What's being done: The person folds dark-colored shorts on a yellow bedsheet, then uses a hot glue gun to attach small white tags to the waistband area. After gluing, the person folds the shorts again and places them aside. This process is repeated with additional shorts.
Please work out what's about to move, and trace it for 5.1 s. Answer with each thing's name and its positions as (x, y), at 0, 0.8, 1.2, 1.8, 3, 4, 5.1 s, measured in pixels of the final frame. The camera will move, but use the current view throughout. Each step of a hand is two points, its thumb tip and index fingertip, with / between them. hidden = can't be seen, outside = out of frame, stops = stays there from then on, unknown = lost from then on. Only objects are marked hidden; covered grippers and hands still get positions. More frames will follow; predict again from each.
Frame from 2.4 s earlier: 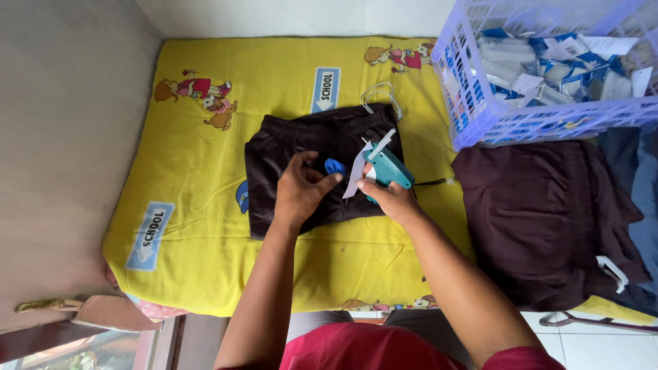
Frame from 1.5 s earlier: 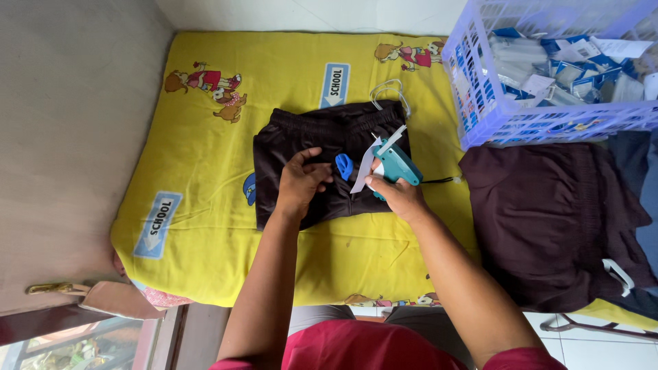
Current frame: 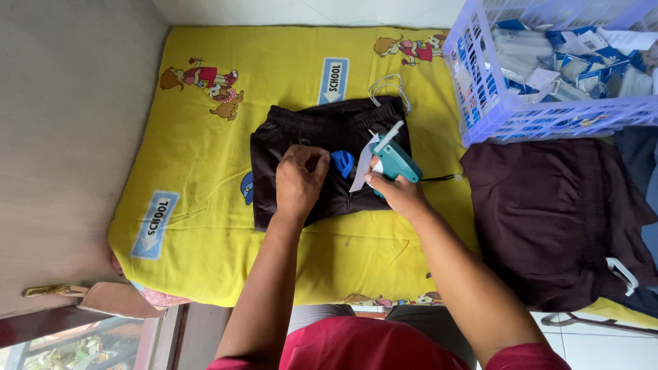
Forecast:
teal tagging gun: (395, 163) (366, 188) (361, 184) (365, 187) (356, 190) (357, 188) (366, 189)
white paper tag: (362, 168) (343, 181) (342, 181) (343, 180) (341, 176) (344, 181) (353, 191)
left hand: (326, 156)/(325, 154) (329, 159)/(330, 155) (326, 159)/(328, 156) (326, 164)/(332, 156) (335, 160)/(336, 155) (342, 162)/(342, 159) (335, 158)/(338, 154)
right hand: (368, 171)/(372, 166) (365, 185)/(362, 168) (364, 181)/(361, 167) (370, 180)/(365, 168) (374, 182)/(365, 169) (366, 176)/(364, 168) (366, 173)/(367, 167)

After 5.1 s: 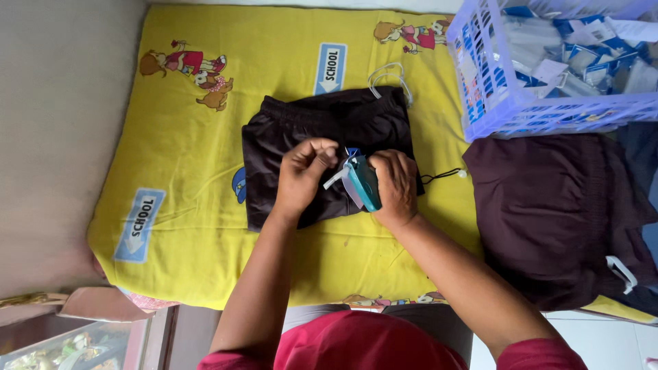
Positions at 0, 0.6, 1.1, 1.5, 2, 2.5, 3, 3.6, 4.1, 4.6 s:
dark brown shorts: (327, 142) (327, 142) (327, 142) (327, 142) (327, 142) (327, 142) (327, 157) (266, 141) (231, 94) (223, 69)
teal tagging gun: (364, 184) (371, 186) (371, 188) (369, 181) (431, 147) (460, 160) (460, 160) (460, 160) (460, 160) hidden
white paper tag: (351, 187) (354, 192) (354, 193) (354, 192) (343, 176) (344, 182) (347, 186) (277, 165) (231, 107) (211, 71)
small blue loop: (353, 153) (358, 158) (358, 158) (355, 157) (349, 146) (345, 151) (347, 152) (275, 130) (229, 72) (209, 35)
left hand: (332, 151)/(335, 147) (349, 168)/(354, 155) (348, 166)/(354, 154) (349, 162)/(347, 155) (338, 152)/(335, 146) (271, 146)/(233, 139) (277, 133)/(270, 126) (193, 116)/(178, 109) (147, 62)/(126, 51) (140, 33)/(122, 21)
right hand: (366, 168)/(366, 162) (362, 170)/(367, 166) (363, 175)/(369, 172) (371, 177)/(371, 163) (446, 174)/(454, 145) (405, 155)/(420, 132) (366, 127)/(398, 111) (304, 106)/(317, 97) (263, 50)/(276, 44) (247, 20)/(261, 10)

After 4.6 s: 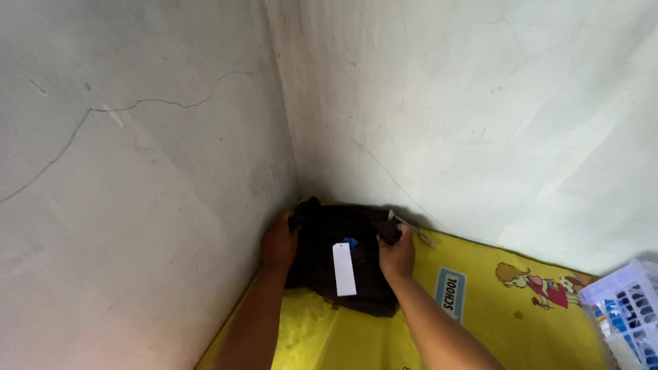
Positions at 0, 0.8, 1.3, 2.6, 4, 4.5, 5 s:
dark brown shorts: (342, 255) (337, 243) (335, 252) (331, 251) (339, 252) stops
white paper tag: (343, 269) (335, 266) (337, 273) hidden (329, 262) stops
left hand: (300, 227)/(291, 216) (279, 267)/(292, 250) (311, 228)/(321, 214) (367, 235)/(360, 242) (342, 224)/(329, 206) (349, 261)/(344, 250) (359, 297)/(348, 258)
right hand: (383, 233)/(395, 228) (371, 296)/(357, 277) (360, 253)/(351, 240) (380, 212)/(392, 212) (344, 296)/(373, 249) (353, 249)/(352, 240) (357, 248)/(359, 225)

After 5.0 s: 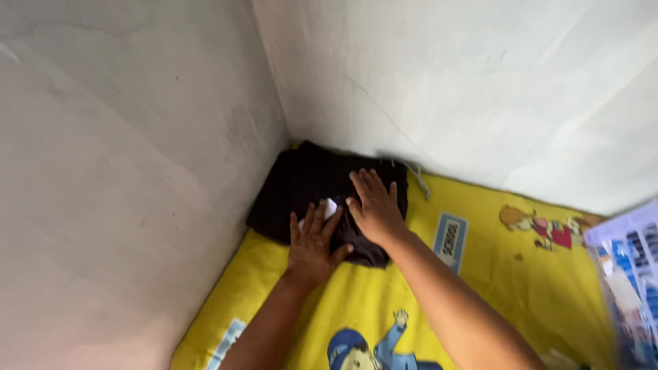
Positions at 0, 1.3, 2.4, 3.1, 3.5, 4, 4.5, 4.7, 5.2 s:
maroon shorts: hidden outside outside outside outside outside outside outside (412, 368)
left hand: (352, 247)/(340, 209) (343, 252)/(345, 210) outside outside outside outside outside outside/(393, 367) (338, 368)/(341, 353)
right hand: (349, 198)/(351, 173) (379, 311)/(399, 271) outside outside outside outside outside outside/(491, 341) outside

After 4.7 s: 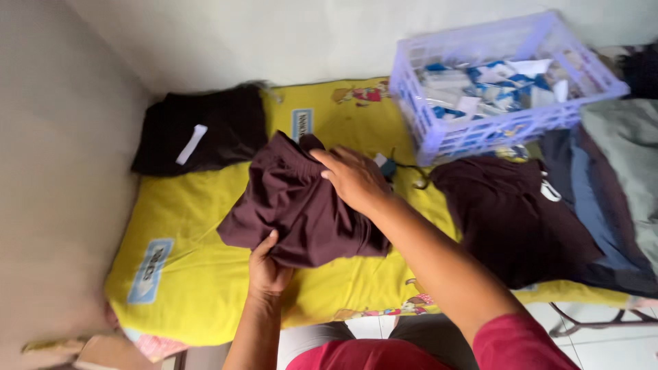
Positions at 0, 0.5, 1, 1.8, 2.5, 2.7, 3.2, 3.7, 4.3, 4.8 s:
teal tagging gun: (385, 166) (385, 166) (376, 176) (393, 168) (369, 165) stops
maroon shorts: (303, 206) (289, 205) (288, 209) (290, 212) (279, 215) (272, 210) (267, 208) (285, 189) (299, 201) (294, 199)
left hand: (275, 230)/(284, 217) (238, 225)/(245, 225) (218, 243)/(233, 233) (214, 223)/(197, 232) (204, 193)/(213, 194) (193, 193)/(193, 194) (224, 231)/(211, 240) (224, 197)/(217, 201) (233, 229)/(226, 228) (203, 209)/(210, 207)
right hand: (324, 171)/(310, 149) (303, 215)/(311, 180) (363, 197)/(372, 174) (390, 184)/(405, 168) (317, 179)/(324, 169) (305, 153)/(309, 142) (311, 200)/(330, 185) (342, 177)/(341, 160) (351, 189)/(359, 177) (350, 189)/(357, 179)

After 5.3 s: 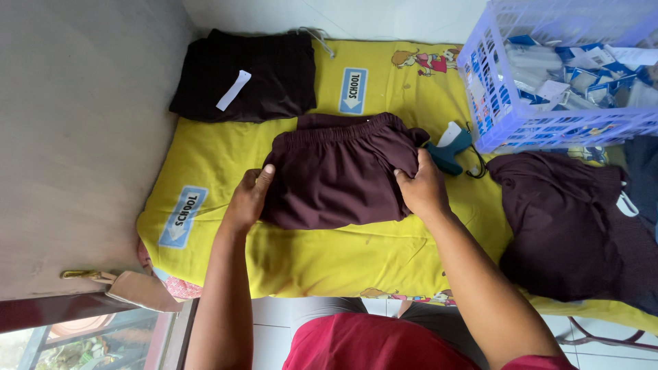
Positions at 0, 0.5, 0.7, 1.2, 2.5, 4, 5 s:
teal tagging gun: (449, 148) (449, 148) (449, 148) (449, 148) (434, 116) (454, 121) (454, 121)
left hand: (271, 165)/(266, 174) (295, 137)/(280, 132) (286, 118)/(278, 108) (372, 190)/(358, 157) (367, 174)/(370, 169) (374, 168)/(372, 169) (367, 169)/(365, 168)
right hand: (397, 168)/(411, 153) (379, 127)/(398, 103) (389, 120)/(397, 90) (370, 176)/(366, 152) (426, 118)/(444, 105) (390, 163)/(389, 158) (522, 83)/(513, 97)

